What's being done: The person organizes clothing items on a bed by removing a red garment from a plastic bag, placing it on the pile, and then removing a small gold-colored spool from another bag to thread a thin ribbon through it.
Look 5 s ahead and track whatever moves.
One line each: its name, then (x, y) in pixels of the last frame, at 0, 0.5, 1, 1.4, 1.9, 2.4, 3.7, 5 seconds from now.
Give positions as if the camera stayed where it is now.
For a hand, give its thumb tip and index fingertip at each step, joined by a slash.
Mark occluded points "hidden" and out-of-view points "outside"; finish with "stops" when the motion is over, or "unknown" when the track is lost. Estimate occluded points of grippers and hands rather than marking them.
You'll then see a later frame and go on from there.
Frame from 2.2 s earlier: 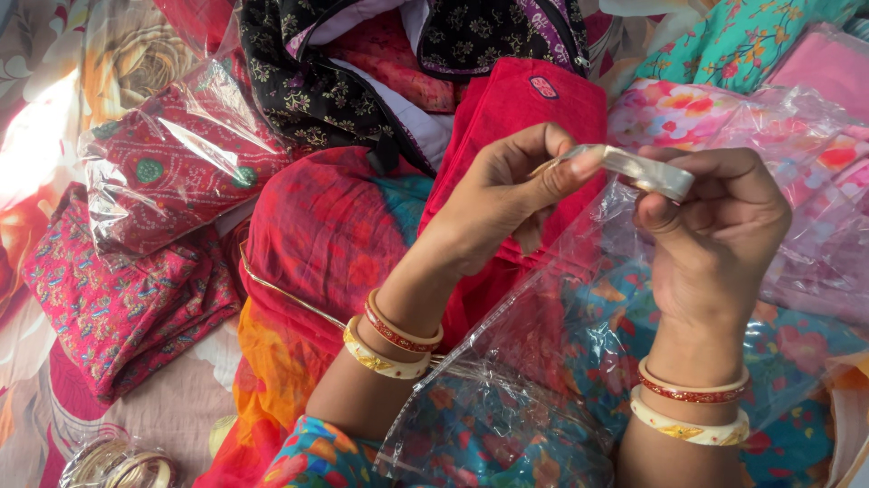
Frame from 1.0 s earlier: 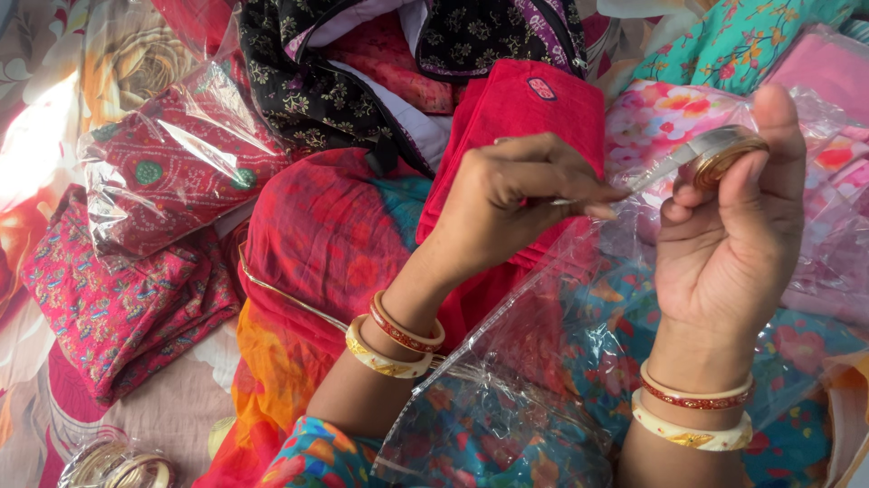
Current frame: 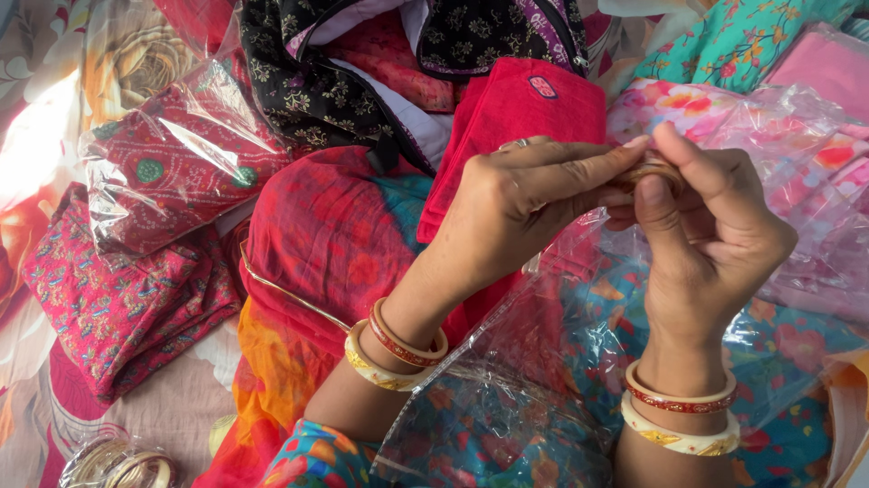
gold ribbon spool: (649, 176) (608, 113) (563, 83) (553, 85) (584, 123) (587, 151) (591, 185) (625, 170)
left hand: (607, 195)/(636, 143) (575, 149)/(566, 98) (535, 114)/(530, 63) (517, 115)/(536, 77) (555, 137)/(573, 95) (564, 152)/(590, 109) (588, 169)/(570, 87) (601, 161)/(605, 123)
right hand: (644, 175)/(661, 143) (587, 216)/(628, 122) (597, 210)/(608, 155) (606, 231)/(603, 208) (649, 211)/(665, 191) (636, 185)/(676, 186) (615, 198)/(643, 193) (621, 191)/(665, 179)

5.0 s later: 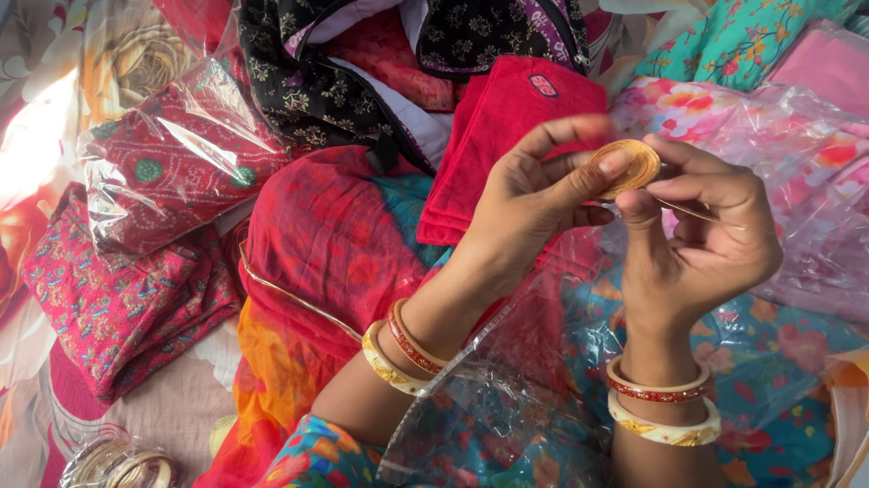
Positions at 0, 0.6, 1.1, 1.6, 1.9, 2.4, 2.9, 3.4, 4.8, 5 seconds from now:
gold ribbon spool: (625, 171) (603, 195) (604, 215) (605, 214) (606, 217) (633, 203) hidden hidden (580, 218) (588, 223)
left hand: (601, 161)/(605, 123) (596, 190)/(606, 169) (609, 216)/(625, 150) (611, 219)/(631, 139) (613, 218)/(633, 153) (630, 197)/(639, 176) (600, 173)/(597, 155) (601, 202)/(607, 150) (577, 252)/(567, 200) (584, 248)/(576, 193)
right hand: (621, 192)/(665, 180) (641, 201)/(674, 188) (638, 210)/(686, 192) (638, 209)/(648, 188) (648, 209)/(640, 185) (672, 210)/(677, 169) (578, 181)/(570, 154) (545, 184)/(540, 159) (602, 219)/(615, 184) (607, 222)/(618, 192)

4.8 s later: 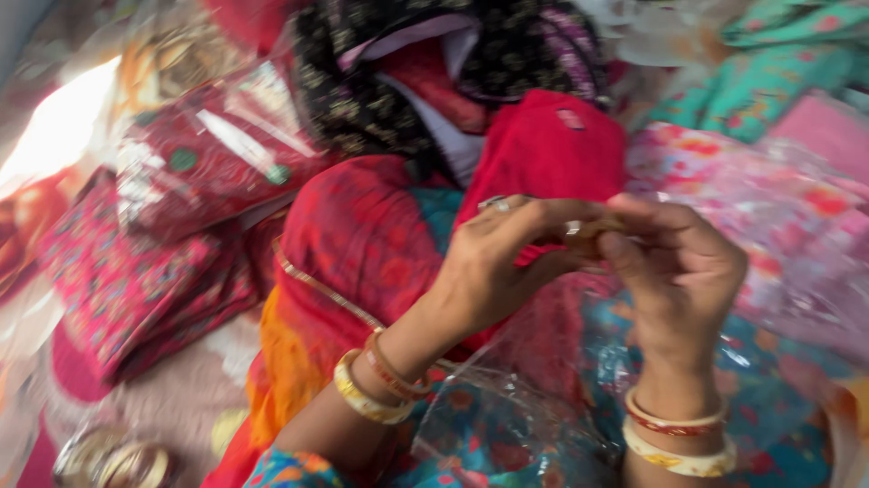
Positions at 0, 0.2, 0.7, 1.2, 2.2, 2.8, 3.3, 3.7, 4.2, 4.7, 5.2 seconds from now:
gold ribbon spool: (595, 235) (602, 240) (684, 234) outside hidden hidden hidden hidden hidden hidden hidden
left hand: (593, 265)/(590, 216) (597, 262)/(596, 211) (623, 274)/(625, 197) (546, 234)/(557, 185) (519, 144)/(507, 119) (521, 145)/(507, 126) (519, 144)/(505, 128) (504, 150)/(497, 134) (519, 152)/(520, 136) (573, 165)/(567, 159) (596, 313)/(620, 230)
right hand: (612, 238)/(624, 206) (619, 240)/(629, 213) (698, 240)/(716, 212) outside outside outside outside outside outside outside (797, 432)/outside

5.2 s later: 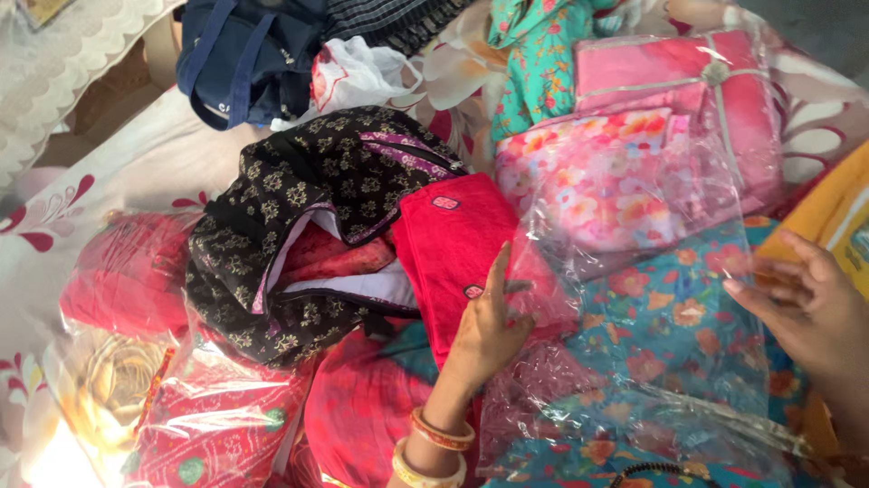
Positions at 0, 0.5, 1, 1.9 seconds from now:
empty clear plastic bag: (625, 305) (479, 214) (435, 235) (562, 203)
left hand: (532, 321)/(497, 244) (382, 262)/(351, 225) (369, 295)/(341, 263) (452, 315)/(430, 323)
right hand: (734, 286)/(784, 233) (658, 280)/(650, 239) (601, 285)/(590, 266) (552, 403)/(510, 372)

